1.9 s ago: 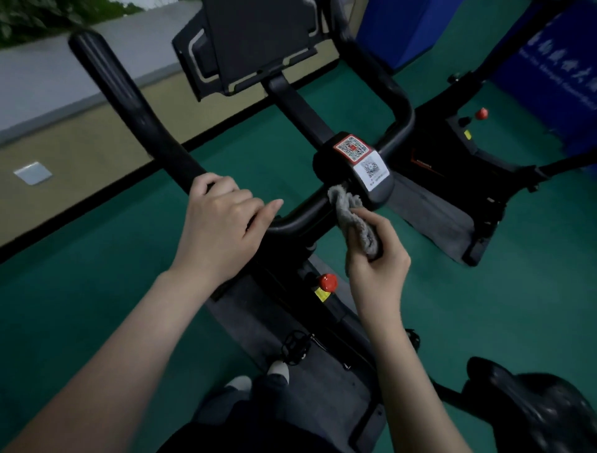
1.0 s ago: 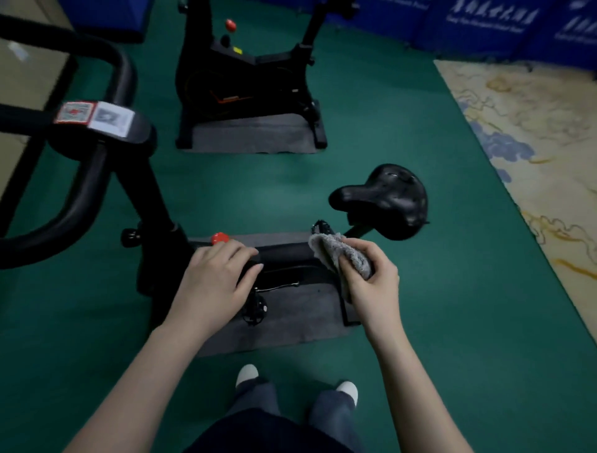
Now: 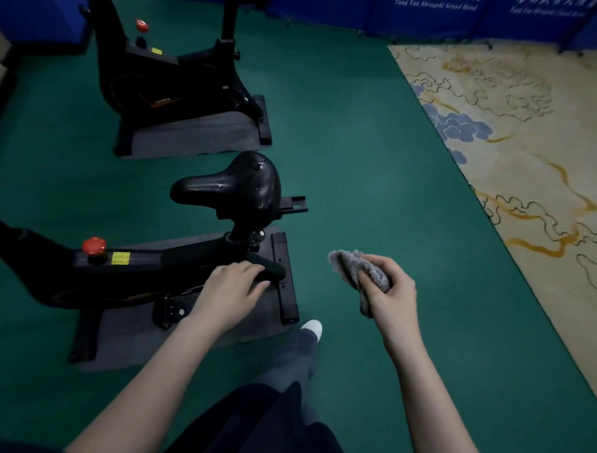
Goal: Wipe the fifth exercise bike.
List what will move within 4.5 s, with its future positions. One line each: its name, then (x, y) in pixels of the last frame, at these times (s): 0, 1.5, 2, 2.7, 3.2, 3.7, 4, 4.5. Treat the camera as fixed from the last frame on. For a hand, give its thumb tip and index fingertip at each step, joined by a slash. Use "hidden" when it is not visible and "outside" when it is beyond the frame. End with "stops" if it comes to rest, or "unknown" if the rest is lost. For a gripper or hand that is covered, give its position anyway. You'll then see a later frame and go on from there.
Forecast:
gray cleaning cloth: (359, 270) (273, 120) (181, 164) (164, 186) (202, 166) (216, 187) (214, 171) (221, 171)
left hand: (268, 278)/(264, 262) (250, 190)/(235, 201) (218, 198)/(206, 210) (220, 192)/(205, 201) (221, 188)/(209, 198) (247, 180)/(225, 203) stops
right hand: (360, 273)/(357, 262) (275, 124)/(269, 119) (190, 164)/(177, 165) (166, 185)/(163, 188) (207, 169)/(201, 171) (223, 185)/(218, 191) (219, 169)/(216, 171) (224, 170)/(223, 172)

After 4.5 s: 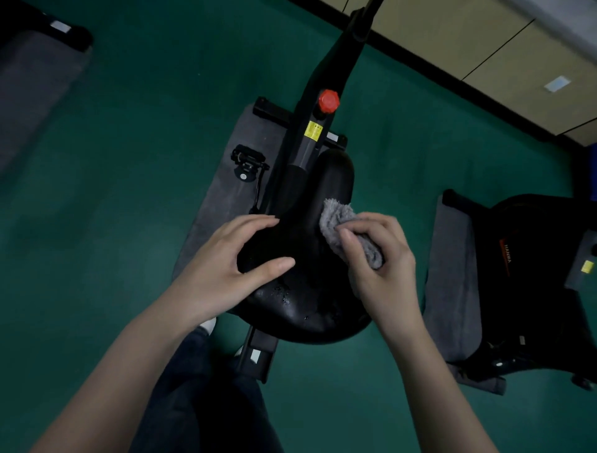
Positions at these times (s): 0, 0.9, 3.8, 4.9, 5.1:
gray cleaning cloth: (341, 229) (351, 266) (366, 305) (268, 264) (313, 272)
left hand: (289, 259)/(283, 218) (287, 259)/(284, 220) (246, 328)/(253, 234) (256, 339)/(231, 234) (257, 338)/(229, 235)
right hand: (340, 234)/(338, 232) (360, 272)/(356, 253) (370, 315)/(377, 298) (270, 279)/(258, 264) (320, 288)/(314, 268)

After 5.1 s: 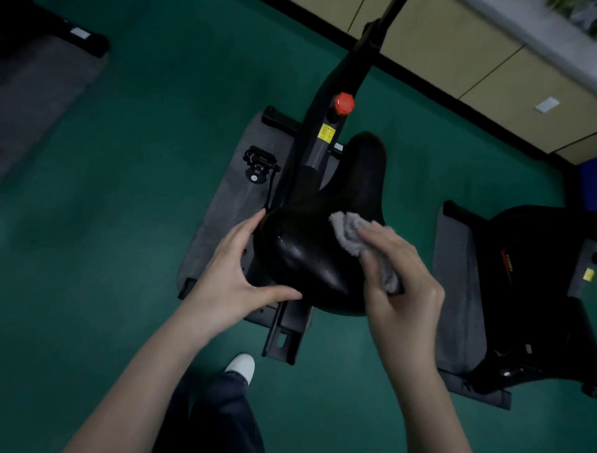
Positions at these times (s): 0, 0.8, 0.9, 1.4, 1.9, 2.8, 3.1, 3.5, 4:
gray cleaning cloth: (356, 238) (268, 222) (271, 228) (284, 268) (289, 279) (292, 242) (327, 270) (406, 282) outside
left hand: (304, 298)/(270, 205) (303, 293)/(264, 209) (303, 295)/(261, 211) (309, 293)/(282, 259) (312, 297)/(293, 273) (311, 291)/(252, 239) (307, 291)/(262, 235) (280, 290)/(261, 245) (443, 353)/(434, 305)
right hand: (362, 254)/(357, 234) (268, 224)/(256, 223) (282, 236)/(274, 235) (299, 288)/(291, 287) (281, 297)/(277, 303) (291, 243)/(277, 243) (332, 284)/(322, 269) (403, 290)/(400, 272) outside

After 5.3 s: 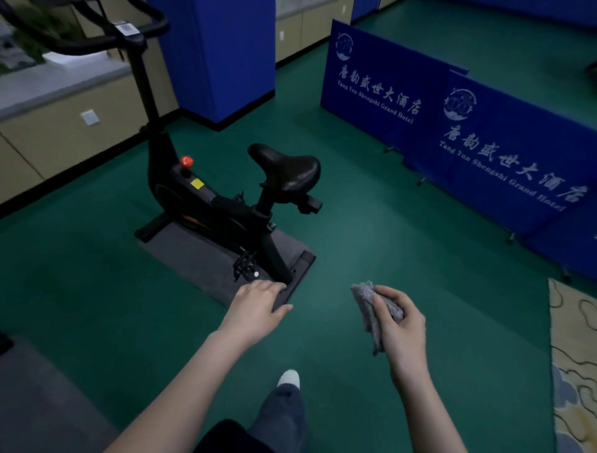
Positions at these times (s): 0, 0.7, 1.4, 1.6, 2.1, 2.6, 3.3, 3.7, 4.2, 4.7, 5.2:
gray cleaning cloth: (375, 309) (379, 193) (358, 157) (337, 148) (319, 135) (309, 153) (306, 156) (300, 161) (293, 163) (287, 158) (286, 156)
left hand: (293, 300)/(287, 278) (318, 207)/(304, 199) (316, 184)/(291, 177) (305, 178)/(278, 172) (310, 178)/(270, 179) (307, 181)/(272, 183) (308, 179)/(275, 177) stops
right hand: (373, 298)/(371, 292) (378, 187)/(376, 183) (356, 153)/(352, 150) (336, 144)/(331, 143) (317, 134)/(313, 131) (309, 153)/(304, 151) (306, 154)/(303, 153) (303, 165)/(297, 164) (295, 166)/(289, 165) (289, 163)/(282, 159) (285, 160)/(283, 158)

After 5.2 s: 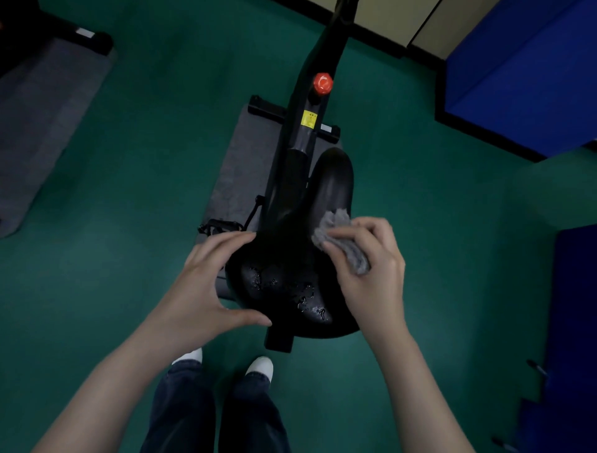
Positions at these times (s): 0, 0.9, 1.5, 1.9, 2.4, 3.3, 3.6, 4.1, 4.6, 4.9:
gray cleaning cloth: (340, 239) (365, 194) (303, 182) (290, 188) (306, 249) (331, 301) (254, 265) (241, 284) (212, 277) (224, 305)
left hand: (273, 329)/(265, 236) (273, 326)/(263, 233) (276, 325)/(264, 231) (271, 330)/(249, 232) (273, 331)/(244, 233) (267, 329)/(246, 234) (258, 311)/(244, 237) (261, 319)/(231, 251) (282, 333)/(240, 294) (293, 322)/(262, 303)
right hand: (328, 239)/(330, 233) (358, 186)/(361, 177) (309, 185)/(294, 175) (304, 193)/(279, 180) (306, 257)/(294, 244) (327, 304)/(337, 291) (255, 278)/(249, 251) (243, 289)/(230, 280) (210, 281)/(199, 286) (218, 314)/(207, 320)

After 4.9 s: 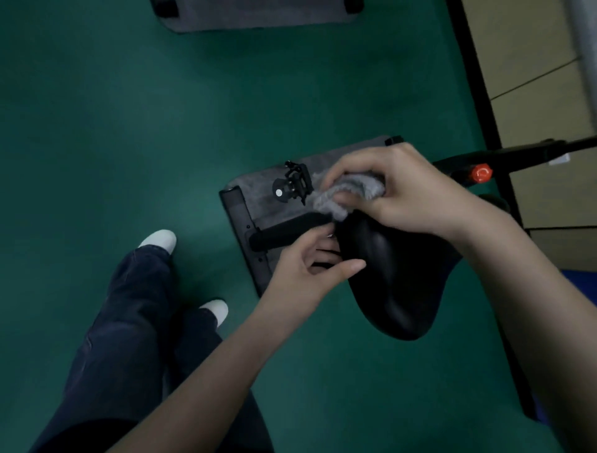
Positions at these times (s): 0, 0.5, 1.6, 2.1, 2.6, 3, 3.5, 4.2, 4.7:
gray cleaning cloth: (344, 192) (350, 211) hidden hidden (340, 251) (386, 285) outside outside outside
left hand: (360, 266)/(350, 229) (359, 275)/(347, 229) (367, 218)/(379, 173) (358, 214)/(383, 172) (339, 209)/(373, 176) (356, 202)/(388, 185) (522, 382)/(570, 386) outside outside
right hand: (332, 193)/(320, 187) (348, 214)/(331, 203) unknown

